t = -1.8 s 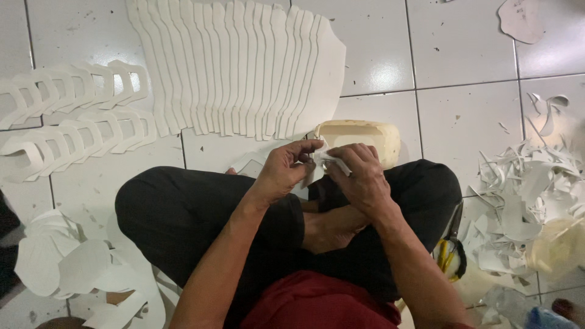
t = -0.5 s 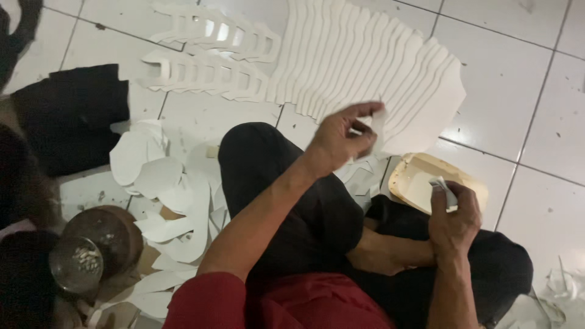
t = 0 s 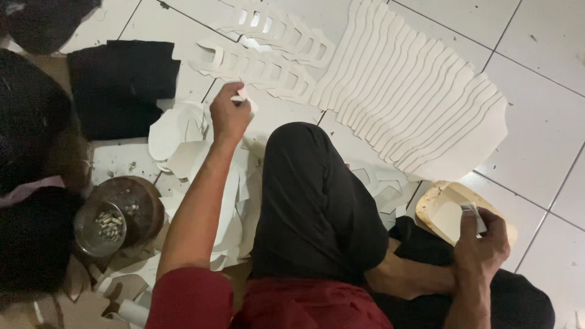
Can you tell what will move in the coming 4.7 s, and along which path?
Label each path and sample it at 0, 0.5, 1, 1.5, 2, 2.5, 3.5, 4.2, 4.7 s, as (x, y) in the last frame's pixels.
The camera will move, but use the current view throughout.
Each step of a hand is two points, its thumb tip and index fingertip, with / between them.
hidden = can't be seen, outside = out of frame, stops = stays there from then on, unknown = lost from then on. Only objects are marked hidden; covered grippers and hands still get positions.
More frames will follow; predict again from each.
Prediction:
small folded white glue applicator: (473, 217) (474, 217) (472, 214) (474, 216) (476, 213) (475, 211) (472, 213) (457, 219) (474, 226)
white U-shaped cutout piece: (247, 101) (266, 114) (271, 110) stops
white U-shaped cutout piece: hidden hidden hidden (397, 185) (397, 185) (400, 183) (436, 215) (459, 195) (471, 197)
left hand: (244, 102)/(244, 84) (252, 114)/(252, 98) (256, 128)/(253, 120) (377, 138)/(382, 137) (387, 205)/(388, 195) (394, 210)/(385, 202) (422, 221)/(419, 212) (448, 209)/(455, 198) (456, 212)/(468, 195)
right hand: (470, 210)/(474, 211) (469, 211)/(475, 212) (469, 211)/(474, 209) (466, 209)/(474, 207) (468, 209)/(474, 208) (468, 208)/(473, 206) (463, 210)/(466, 206) (456, 221)/(458, 215) (467, 223)/(475, 215)

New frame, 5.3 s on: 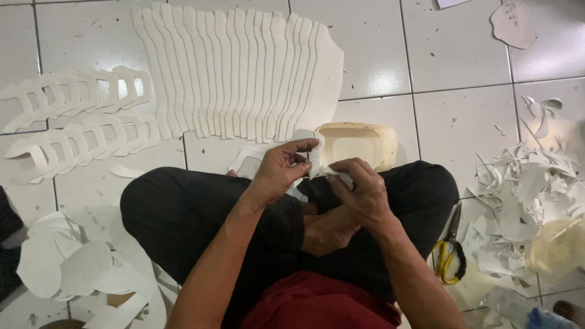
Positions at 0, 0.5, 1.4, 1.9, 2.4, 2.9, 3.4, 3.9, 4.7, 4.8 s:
small folded white glue applicator: (337, 175) (335, 161) (348, 148) (333, 172) (344, 151) (343, 153) (331, 164) (336, 157) (344, 149) (339, 159)
white U-shaped cutout piece: (313, 153) (316, 160) (308, 155) (312, 156) (305, 162) (304, 156) (310, 164) (312, 163) (302, 157) (303, 154)
left hand: (312, 165)/(315, 142) (315, 171)/(319, 147) (309, 158)/(311, 144) (314, 161)/(317, 144) (306, 164)/(312, 155) (302, 162)/(309, 149) (308, 164)/(316, 148) (310, 172)/(316, 152) (301, 161)/(306, 146) (302, 160)/(309, 144)
right hand: (329, 177)/(329, 168) (330, 162)/(331, 155) (341, 150)/(344, 142) (326, 171)/(327, 161) (337, 153)/(340, 144) (342, 155)/(342, 151) (326, 163)/(325, 155) (330, 157)/(331, 150) (337, 152)/(340, 143) (331, 160)/(334, 150)

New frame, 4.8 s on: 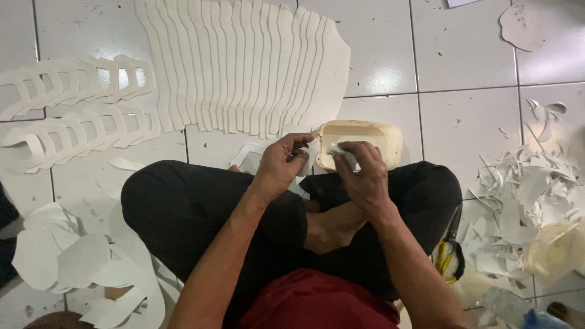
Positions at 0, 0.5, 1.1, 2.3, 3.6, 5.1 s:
small folded white glue applicator: (344, 155) (324, 178) (331, 171) (345, 149) (344, 152) (366, 143)
white U-shaped cutout piece: (308, 149) (312, 156) (315, 162) (311, 158) (322, 159) (66, 186)
left hand: (307, 155)/(313, 139) (308, 157)/(313, 138) (313, 165)/(317, 144) (308, 159)/(314, 147) (321, 172)/(325, 143) (59, 189)/(52, 170)
right hand: (335, 156)/(339, 147) (317, 178)/(318, 169) (324, 171)/(325, 162) (343, 151)/(344, 145) (338, 153)/(341, 145) (361, 140)/(367, 136)

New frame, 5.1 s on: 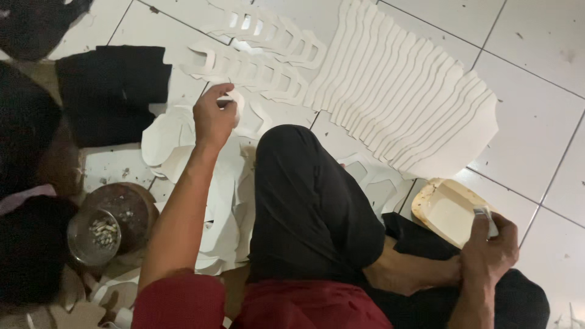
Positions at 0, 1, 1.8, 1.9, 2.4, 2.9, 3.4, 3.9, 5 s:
white U-shaped cutout piece: (234, 103) (255, 117) stops
left hand: (230, 103)/(233, 86) (251, 114)/(253, 105) (251, 118)/(251, 102) (244, 115)/(246, 106) (255, 131)/(239, 122) (220, 122)/(223, 116) (228, 138)/(233, 126) (223, 133)/(222, 119) (226, 132)/(223, 119)
right hand: (484, 215)/(489, 214) (478, 205)/(483, 209) stops

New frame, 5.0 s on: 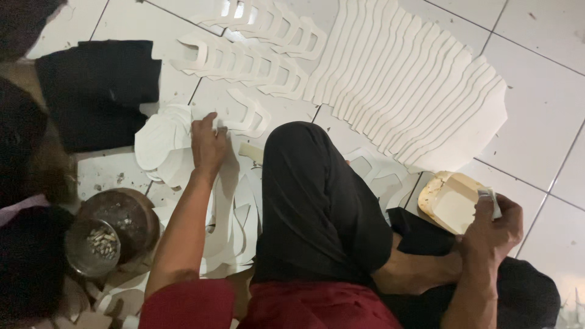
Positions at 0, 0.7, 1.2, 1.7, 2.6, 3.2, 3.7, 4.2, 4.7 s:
small folded white glue applicator: (489, 201) (489, 199) (490, 198) (457, 210) (477, 211) (458, 209) (510, 210) (499, 214) (492, 216)
white U-shaped cutout piece: (363, 162) (363, 162) (367, 155) (426, 188) (430, 181) (433, 188) (454, 178) (457, 177) (420, 172)
left hand: (221, 128)/(217, 115) (406, 175)/(394, 163) (379, 168)/(377, 160) (423, 177)/(422, 170) (425, 187)/(430, 187) (436, 200)/(435, 185) (453, 193)/(457, 181) (448, 182)/(457, 178) (412, 164)/(416, 170)
right hand: (488, 196)/(491, 198) (485, 195)/(491, 192) (484, 194)/(490, 191) (451, 210)/(445, 203) (475, 210)/(478, 204) (459, 211)/(459, 205) (499, 209)/(508, 200) (492, 214)/(500, 207) (487, 216)/(492, 209)

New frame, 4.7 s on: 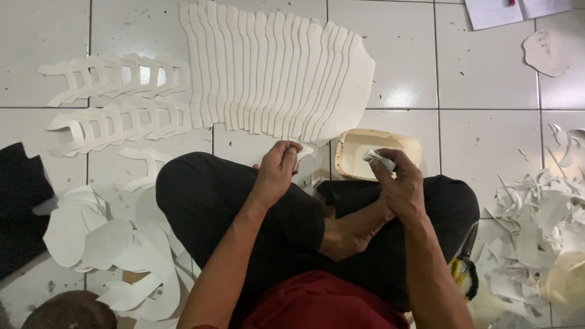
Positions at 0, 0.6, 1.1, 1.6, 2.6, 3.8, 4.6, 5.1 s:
small folded white glue applicator: (379, 160) (381, 161) (384, 159) (386, 159) (381, 157) (363, 161) (380, 156) (361, 169)
white U-shaped cutout piece: (302, 153) (291, 151) (282, 153) (282, 148) (295, 157) (295, 164) (329, 146) (342, 159)
left hand: (291, 149)/(300, 152) (290, 153)/(286, 151) (273, 138)/(284, 158) (294, 153)/(283, 159) (293, 150)/(298, 163) (297, 163)/(295, 153) (333, 161)/(337, 141) (338, 170)/(347, 151)
right hand: (374, 162)/(378, 154) (376, 162)/(381, 153) (378, 162)/(383, 153) (380, 162)/(385, 154) (374, 160)/(380, 151) (364, 164)/(363, 157) (374, 158)/(378, 148) (355, 169)/(357, 161)

